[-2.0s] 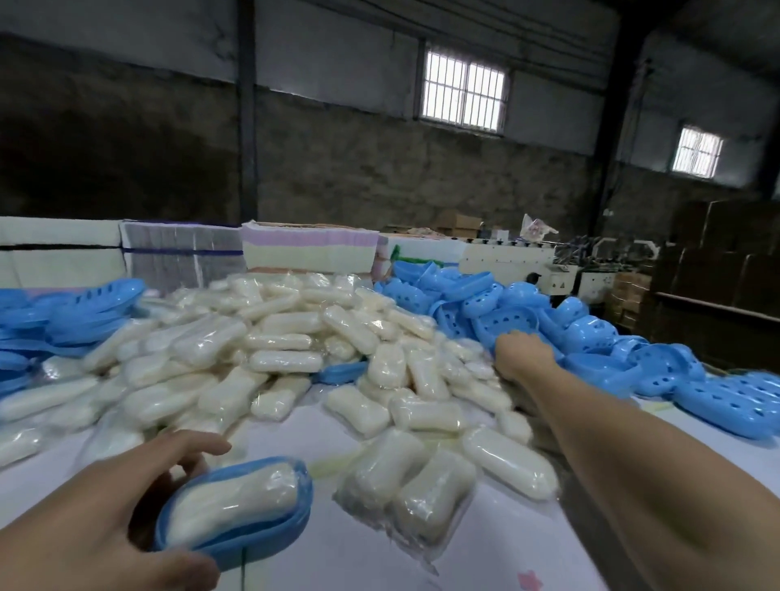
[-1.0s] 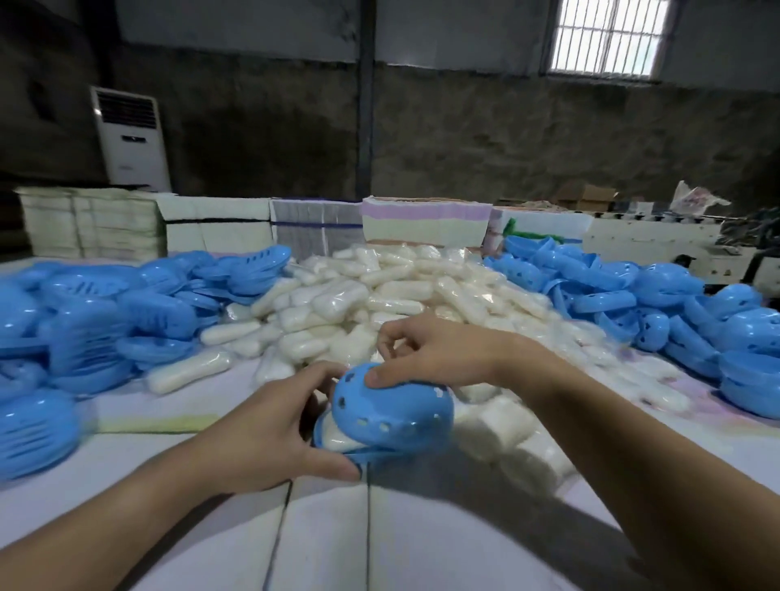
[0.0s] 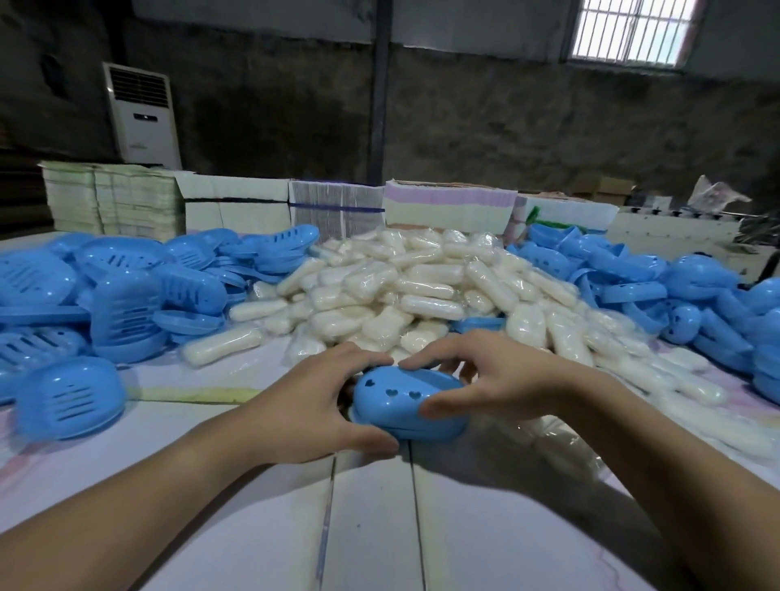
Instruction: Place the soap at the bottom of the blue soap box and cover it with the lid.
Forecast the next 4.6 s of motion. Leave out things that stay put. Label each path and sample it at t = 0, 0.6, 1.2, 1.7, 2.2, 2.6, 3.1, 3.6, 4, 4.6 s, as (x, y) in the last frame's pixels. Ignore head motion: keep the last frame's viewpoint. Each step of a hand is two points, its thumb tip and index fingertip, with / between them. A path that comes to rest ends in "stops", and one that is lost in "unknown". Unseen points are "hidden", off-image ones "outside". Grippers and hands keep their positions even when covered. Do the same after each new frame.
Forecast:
blue slotted soap box base: (411, 433) (407, 373) (407, 391) (610, 334) hidden hidden hidden hidden hidden hidden
blue perforated soap box lid: (408, 397) (407, 394) (411, 369) (617, 315) (767, 363) outside outside hidden hidden hidden
blue slotted soap box base: (188, 323) (188, 323) (188, 323) (188, 323) (188, 323) (188, 323) (188, 323) (188, 323) (208, 322) (372, 341)
left hand: (399, 448)/(407, 370) (393, 426)/(398, 364) (394, 392)/(396, 347) (380, 353)/(378, 334) unknown
right hand: (419, 403)/(389, 368) (419, 415)/(393, 360) (417, 381)/(394, 347) (602, 340)/(611, 297) unknown

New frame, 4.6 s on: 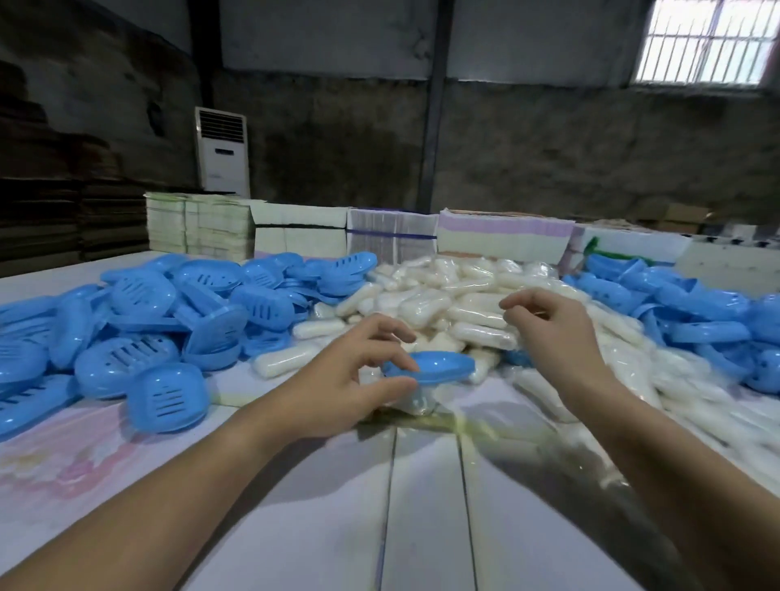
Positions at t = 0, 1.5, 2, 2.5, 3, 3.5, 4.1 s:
blue slotted soap box base: (429, 367) (500, 431) (484, 431) (486, 432) (485, 429) (484, 428) (496, 420)
wrapped white soap bar: hidden (576, 352) (491, 406) (480, 410) (477, 408) (477, 410) (483, 407)
left hand: (421, 383)/(421, 383) (478, 458)/(478, 401) (469, 446)/(460, 367) (467, 443)/(460, 396) (464, 438)/(452, 396) (465, 437)/(452, 397) (465, 447)/(462, 390)
right hand: (509, 310)/(497, 305) (571, 359)/(598, 380) (498, 397)/(509, 402) (511, 406)/(497, 384) (505, 405)/(495, 383) (498, 401)/(490, 390) (674, 340)/(674, 328)

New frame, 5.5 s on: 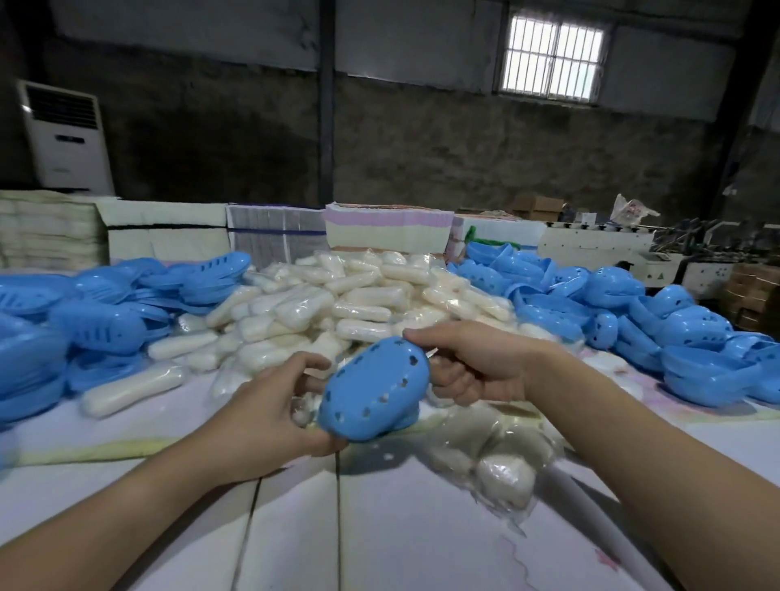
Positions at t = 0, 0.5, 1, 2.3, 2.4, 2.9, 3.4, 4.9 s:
blue slotted soap box base: (400, 422) (347, 426) (326, 420) (363, 385) (357, 379) (358, 384) (357, 382) hidden
blue perforated soap box lid: (375, 388) (383, 402) (374, 409) (365, 409) (359, 406) (360, 419) hidden hidden
left hand: (346, 449)/(337, 370) (345, 420)/(345, 372) (350, 444)/(339, 372) (349, 415)/(354, 363) (342, 404)/(345, 360) (349, 416)/(347, 360) (349, 409)/(349, 359) unknown
right hand: (402, 337)/(434, 357) (387, 377)/(364, 361) (390, 437)/(351, 373) (364, 400)/(346, 364) (373, 428)/(351, 356) (373, 417)/(360, 337) (370, 400)/(360, 338) unknown

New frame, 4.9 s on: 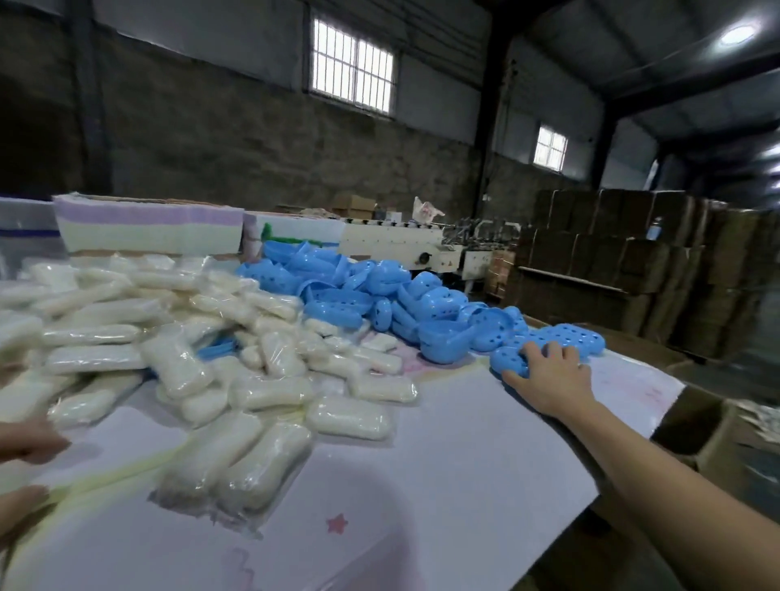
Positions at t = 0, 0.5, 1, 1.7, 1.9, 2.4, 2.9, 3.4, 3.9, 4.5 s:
blue slotted soap box base: hidden hidden hidden outside hidden outside outside (3, 512) (19, 522) (19, 526)
wrapped white soap bar: hidden hidden hidden hidden hidden hidden (169, 349) (67, 433) (58, 483) (49, 490)

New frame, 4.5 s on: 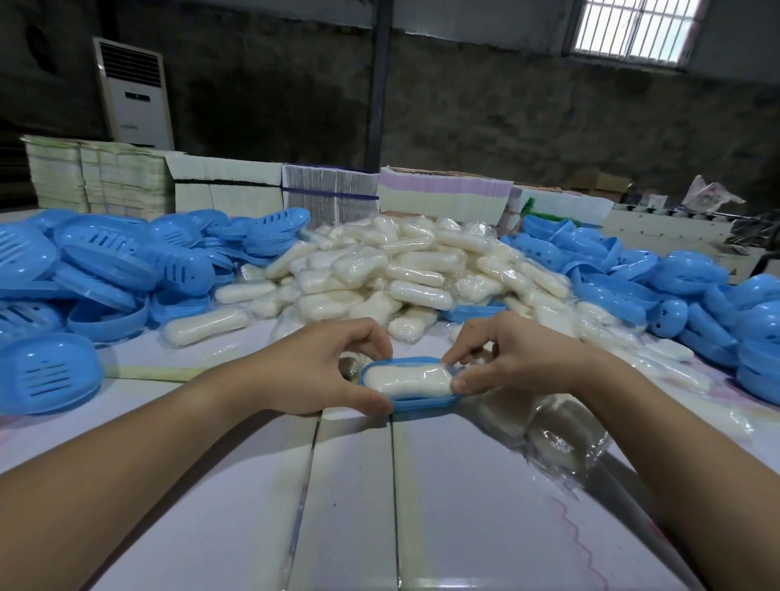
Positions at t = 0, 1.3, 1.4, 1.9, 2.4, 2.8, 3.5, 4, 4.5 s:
blue slotted soap box base: (411, 397) (424, 387) (423, 386) (429, 385) (433, 383) (434, 384) (422, 392) (418, 397) (420, 343)
wrapped white soap bar: (409, 380) (414, 376) (413, 374) (415, 375) (420, 373) (420, 374) (386, 381) hidden hidden
blue perforated soap box lid: (608, 301) (598, 293) (595, 290) (602, 294) (604, 293) (612, 279) (425, 357) (418, 368) (418, 366)
left hand: (390, 405)/(392, 359) (387, 408)/(395, 344) (384, 404)/(388, 346) (386, 404)/(389, 345) (393, 407)/(396, 349) (397, 412)/(401, 342) (401, 399)/(402, 322) (392, 403)/(404, 339) (398, 385)/(401, 336)
right hand: (449, 385)/(440, 365) (611, 326)/(625, 278) (601, 325)/(605, 281) (597, 308)/(609, 286) (598, 303)/(624, 296) (604, 286)/(636, 268) (432, 381)/(424, 329) (433, 391)/(413, 339) (437, 377)/(428, 336)

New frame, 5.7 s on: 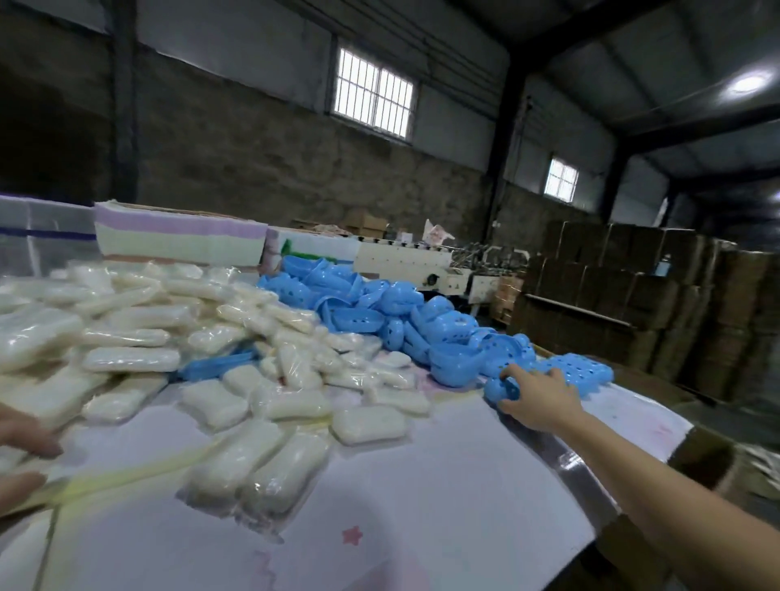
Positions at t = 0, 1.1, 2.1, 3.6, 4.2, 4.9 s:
blue slotted soap box base: hidden hidden hidden outside outside (47, 472)

